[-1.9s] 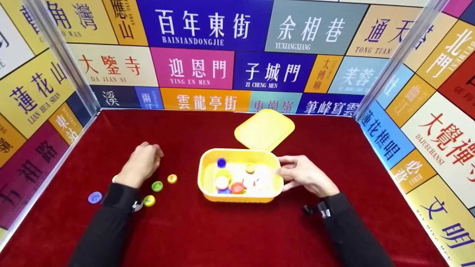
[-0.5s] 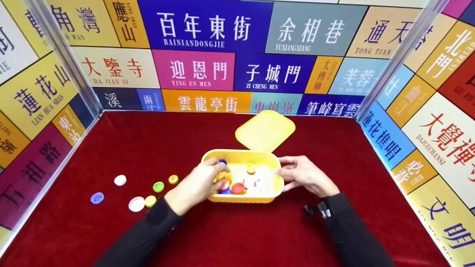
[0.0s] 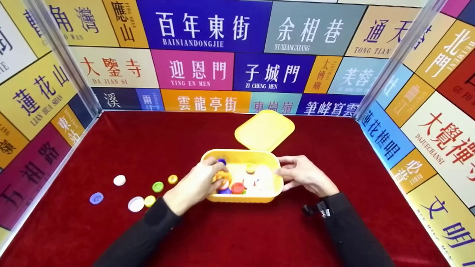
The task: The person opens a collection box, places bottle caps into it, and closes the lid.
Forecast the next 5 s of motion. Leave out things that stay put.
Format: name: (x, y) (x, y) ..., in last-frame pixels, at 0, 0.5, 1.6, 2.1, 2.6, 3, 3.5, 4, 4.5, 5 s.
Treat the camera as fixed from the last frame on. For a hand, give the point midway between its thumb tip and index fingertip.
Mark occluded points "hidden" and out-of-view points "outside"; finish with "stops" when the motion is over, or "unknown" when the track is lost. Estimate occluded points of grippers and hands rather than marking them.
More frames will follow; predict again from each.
small white bottle cap: (120, 180) (120, 180) hidden (120, 180) (123, 176) (146, 166) (190, 162) (217, 165) (214, 172) (211, 177)
left hand: (230, 173) (228, 169) (157, 166) (128, 177) (131, 174) (156, 162) (199, 158) (226, 164) (226, 166) (220, 163)

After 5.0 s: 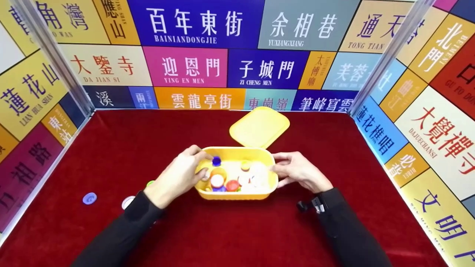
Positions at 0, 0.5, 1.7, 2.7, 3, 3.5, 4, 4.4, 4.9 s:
orange-yellow bottle cap: hidden hidden (169, 177) (217, 169) (229, 176) (230, 182) stops
left hand: (215, 161) (189, 156) (179, 174) (226, 168) (235, 173) (232, 172) (223, 170) (193, 162) (168, 181)

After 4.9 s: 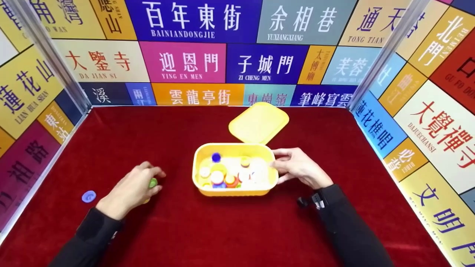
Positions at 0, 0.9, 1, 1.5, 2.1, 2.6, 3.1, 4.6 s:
green bottle cap: (152, 182) (155, 179) (156, 178) (172, 165) (203, 163) (219, 167) (222, 168) (223, 168)
left hand: (168, 178) (165, 177) (166, 175) (182, 162) (214, 160) (228, 164) (226, 164) (174, 160)

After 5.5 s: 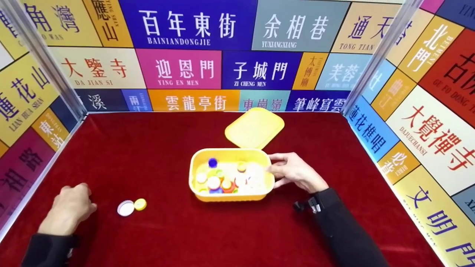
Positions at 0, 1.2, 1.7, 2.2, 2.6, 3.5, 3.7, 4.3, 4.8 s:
blue bottle cap: hidden (128, 174) (173, 159) (203, 165) stops
left hand: (96, 199) (136, 169) (183, 154) (212, 163) (218, 166) (210, 163) (205, 162) (183, 163) (163, 178)

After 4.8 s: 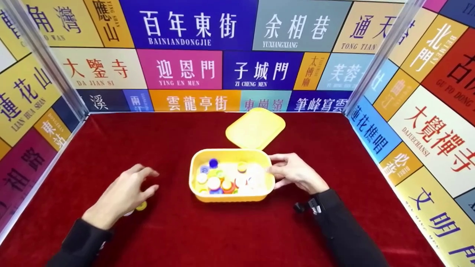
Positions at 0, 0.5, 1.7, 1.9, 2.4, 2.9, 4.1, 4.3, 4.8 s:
large white bottle cap: (128, 211) (128, 211) (137, 186) (147, 178) (183, 166) (217, 173) (221, 174) stops
left hand: (163, 179) (153, 200) (150, 182) (161, 174) (196, 161) (227, 169) (224, 171) (220, 171) (203, 166)

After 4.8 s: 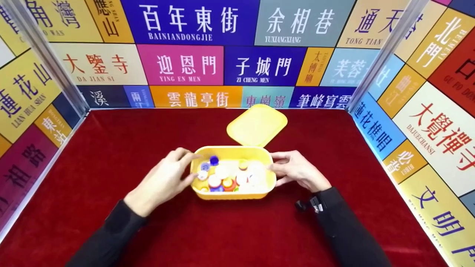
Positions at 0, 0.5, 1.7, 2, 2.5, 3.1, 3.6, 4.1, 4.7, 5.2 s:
lemon-yellow bottle cap: hidden hidden (144, 198) (148, 190) (188, 166) (221, 167) (224, 172) stops
left hand: (204, 163) (179, 172) (155, 195) (160, 187) (200, 164) (231, 166) (230, 166) (221, 161) (203, 155) (201, 162)

